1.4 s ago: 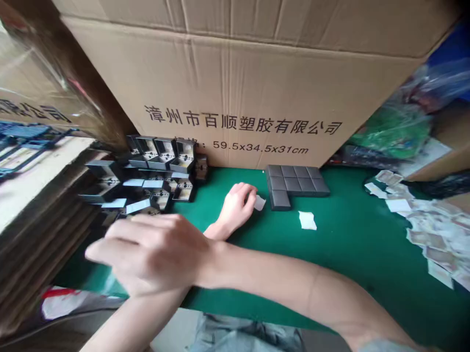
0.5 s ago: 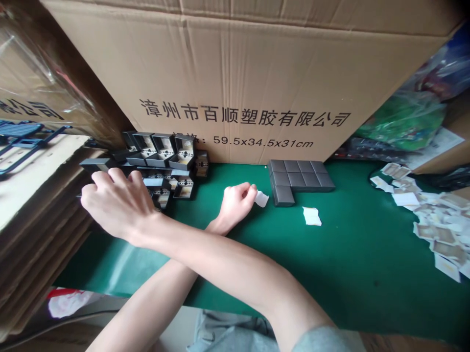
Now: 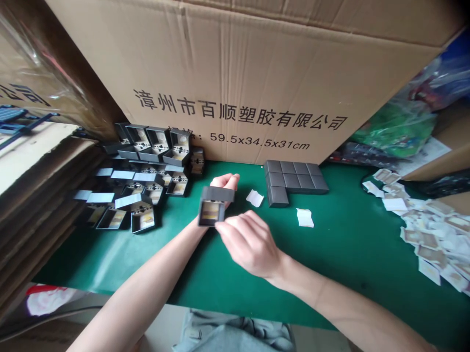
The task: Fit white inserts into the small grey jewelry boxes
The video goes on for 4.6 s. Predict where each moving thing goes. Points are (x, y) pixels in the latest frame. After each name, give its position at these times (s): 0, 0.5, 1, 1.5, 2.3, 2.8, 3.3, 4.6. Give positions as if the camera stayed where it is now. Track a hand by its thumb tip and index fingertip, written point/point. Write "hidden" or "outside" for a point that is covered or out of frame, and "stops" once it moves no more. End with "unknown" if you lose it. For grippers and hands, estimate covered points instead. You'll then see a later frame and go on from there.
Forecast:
small grey hinged jewelry box: (214, 206) (242, 199) (251, 194) (242, 193) (239, 189) (241, 191) (246, 193) (261, 190)
white box insert: (255, 198) (255, 198) (258, 198) (255, 197) (253, 214) (254, 208) (266, 204) (258, 194)
left hand: (239, 174)/(232, 189) (242, 172)/(240, 187) (251, 186)/(253, 185) (242, 186)/(245, 185) (241, 183)/(242, 183) (241, 184)/(244, 184) (248, 187)/(249, 183) (258, 208)/(262, 185)
right hand: (222, 231)/(217, 227) (249, 219)/(244, 219) (253, 212)/(248, 215) (258, 209)/(253, 208) (248, 221)/(247, 208) (262, 209)/(257, 198) (275, 206)/(269, 200) (259, 212)/(252, 202)

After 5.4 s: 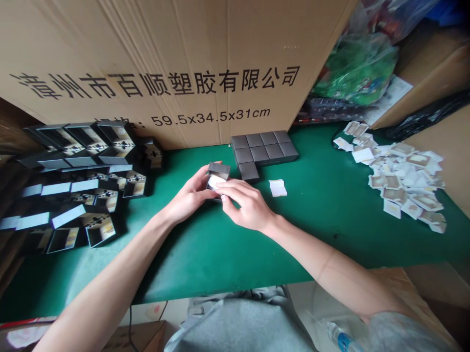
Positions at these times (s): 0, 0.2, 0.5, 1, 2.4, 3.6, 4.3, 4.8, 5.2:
small grey hinged jewelry box: (218, 177) (217, 176) (216, 177) (217, 177) (226, 182) (228, 180) stops
white box insert: (217, 183) (216, 183) (216, 183) (218, 182) (221, 190) (224, 184) (226, 186) stops
left hand: (221, 194)/(223, 163) (220, 192)/(223, 165) (219, 192)/(222, 165) (220, 191)/(221, 161) (228, 192)/(228, 171) (228, 189)/(225, 183) (230, 189)/(228, 180) stops
right hand: (226, 197)/(214, 194) (224, 198)/(214, 196) (225, 198)/(214, 198) (226, 192)/(223, 180) (229, 193)/(222, 192) (228, 189)/(225, 181) (229, 188)/(229, 185) stops

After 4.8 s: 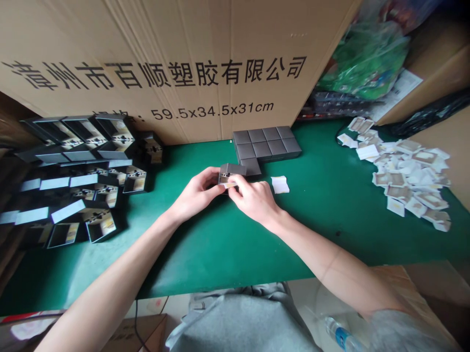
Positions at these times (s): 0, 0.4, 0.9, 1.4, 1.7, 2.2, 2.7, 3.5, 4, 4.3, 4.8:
small grey hinged jewelry box: (230, 175) (230, 174) (231, 174) (232, 174) (231, 174) (232, 176) (232, 176) (231, 179) (229, 180) (224, 179) (219, 179)
white box insert: (229, 184) (229, 184) (229, 183) (231, 184) (229, 185) (230, 184) (230, 185) (227, 187) (224, 187) (221, 183) (218, 182)
right hand: (232, 186)/(231, 181) (231, 185)/(231, 183) (232, 185)/(229, 182) (231, 184)/(229, 181) (230, 186)/(225, 180) (231, 185)/(227, 182) (233, 186)/(227, 182) (231, 188)/(222, 185) (230, 190)/(220, 184) (229, 191)/(219, 188) (229, 187)/(245, 199)

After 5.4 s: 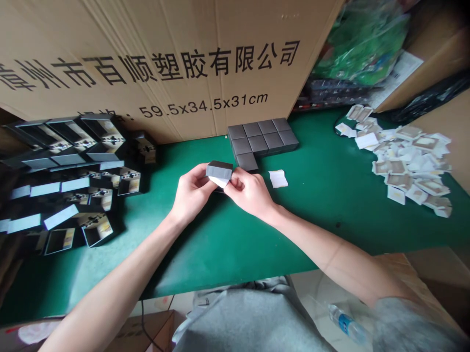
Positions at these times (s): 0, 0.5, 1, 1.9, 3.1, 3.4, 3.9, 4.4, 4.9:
small grey hinged jewelry box: (219, 175) (223, 177) (220, 176) (222, 180) (225, 181) (226, 185) (230, 184) (221, 182) (224, 185)
left hand: (227, 180)/(223, 173) (227, 180)/(228, 172) (229, 185)/(228, 174) (227, 185)/(230, 178) (229, 191)/(230, 179) (231, 194)/(231, 183) (229, 190)/(236, 178) (213, 187)/(222, 173) (215, 188)/(226, 174)
right hand: (224, 184)/(238, 188) (227, 179)/(237, 189) (227, 179)/(236, 177) (228, 181)/(225, 171) (224, 184)/(223, 171) (222, 184)/(223, 173) (230, 176)/(228, 174) (233, 180)/(220, 167) (233, 184)/(222, 171)

